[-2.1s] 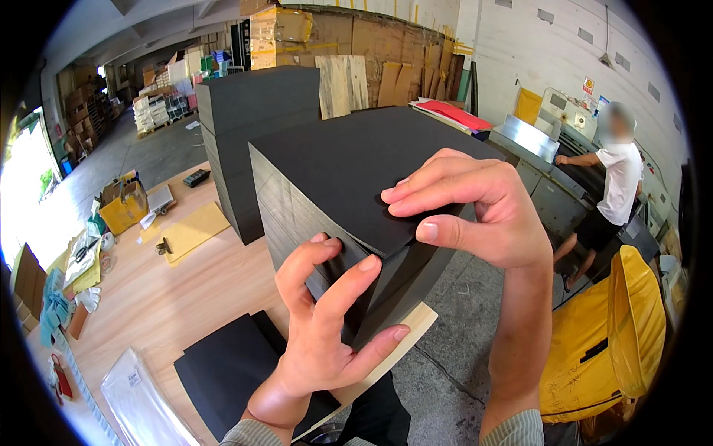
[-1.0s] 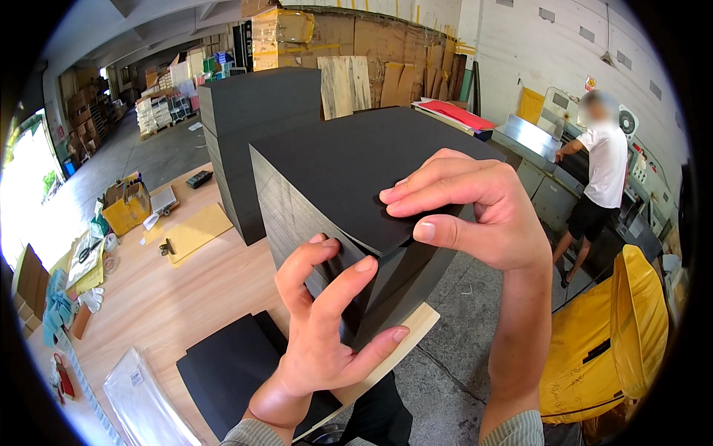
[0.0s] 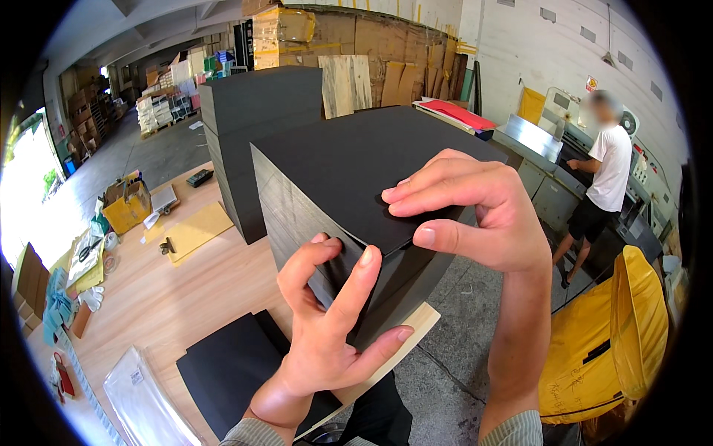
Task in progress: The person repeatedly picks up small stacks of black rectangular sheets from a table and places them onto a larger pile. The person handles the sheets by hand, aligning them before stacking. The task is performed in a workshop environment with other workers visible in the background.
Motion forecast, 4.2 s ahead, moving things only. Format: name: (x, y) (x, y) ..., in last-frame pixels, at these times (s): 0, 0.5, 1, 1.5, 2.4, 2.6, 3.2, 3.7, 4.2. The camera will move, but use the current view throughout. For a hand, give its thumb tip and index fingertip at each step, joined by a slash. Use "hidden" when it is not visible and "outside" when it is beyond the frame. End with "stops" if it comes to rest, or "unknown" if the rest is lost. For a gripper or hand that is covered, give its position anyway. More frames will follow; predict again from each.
thin bunch of black sheets: (362, 161) (362, 160) (362, 158) (363, 160) (359, 161) (360, 161) (374, 159) (377, 158) (390, 155)
right hand: (412, 241)/(402, 211) (411, 239)/(401, 213) (410, 238)/(400, 211) (411, 239)/(401, 212) (415, 236)/(403, 212) (414, 237)/(403, 213) (408, 220)/(401, 205) (408, 218)/(396, 201) (412, 217)/(397, 195)

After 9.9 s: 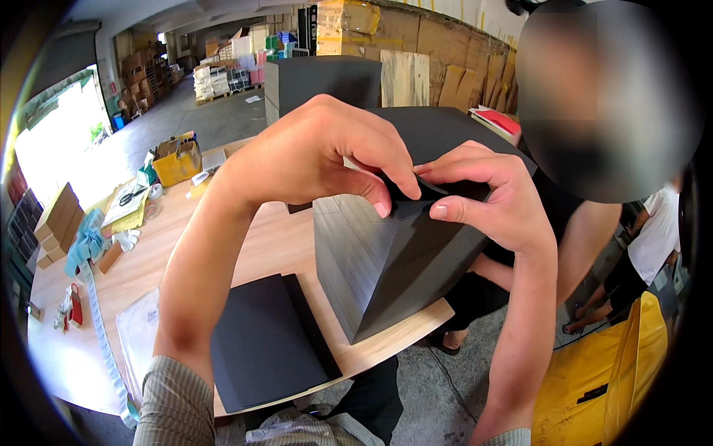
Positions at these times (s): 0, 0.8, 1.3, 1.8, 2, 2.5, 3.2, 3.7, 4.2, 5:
thin bunch of black sheets: (426, 134) (424, 136) (421, 141) (433, 135) (431, 125) (430, 120) (437, 122) (426, 140) (430, 183) (456, 168)
left hand: (386, 208)/(412, 194) (384, 207)/(410, 188) (387, 194)/(403, 200) (390, 221)/(415, 207) (377, 211)/(403, 203) (375, 202)/(404, 203) (388, 197)/(419, 168) (379, 194)/(408, 179) (420, 320)/(452, 301) (343, 201)/(382, 194)
right hand: (431, 212)/(425, 181) (433, 205)/(427, 179) (435, 202)/(428, 181) (433, 212)/(429, 186) (426, 209)/(419, 184) (426, 210)/(419, 184) (423, 202)/(418, 181) (456, 205)/(478, 163) (519, 244)/(501, 271) (418, 355)/(405, 341)

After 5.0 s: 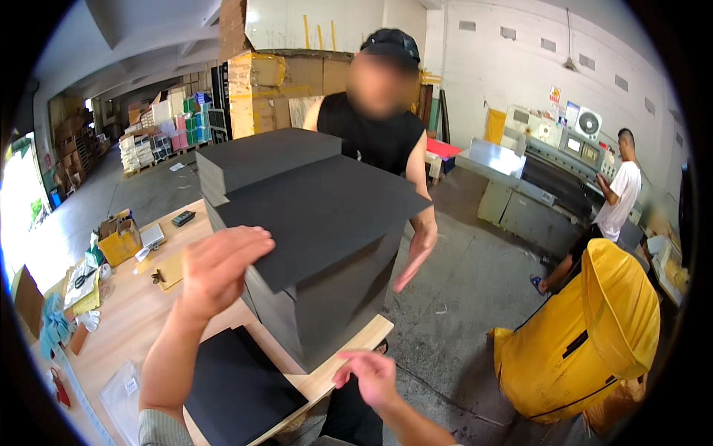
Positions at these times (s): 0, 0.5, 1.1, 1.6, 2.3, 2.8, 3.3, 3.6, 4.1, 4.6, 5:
thin bunch of black sheets: (317, 212) (344, 207) (320, 204) (317, 197) (313, 195) (313, 194) (319, 199) (315, 199) (306, 197) (322, 202) (308, 207)
left hand: (245, 255)/(267, 244) (242, 259)/(231, 240) (247, 242)/(246, 245) (271, 260)/(278, 233) (271, 254)/(280, 234) (270, 248)/(283, 234) (268, 263)/(251, 250) (262, 253)/(246, 251) (265, 258)/(255, 250) (246, 251)/(240, 245) (225, 270)/(220, 258)
right hand: (354, 362)/(339, 354) (337, 427)/(348, 407) unknown

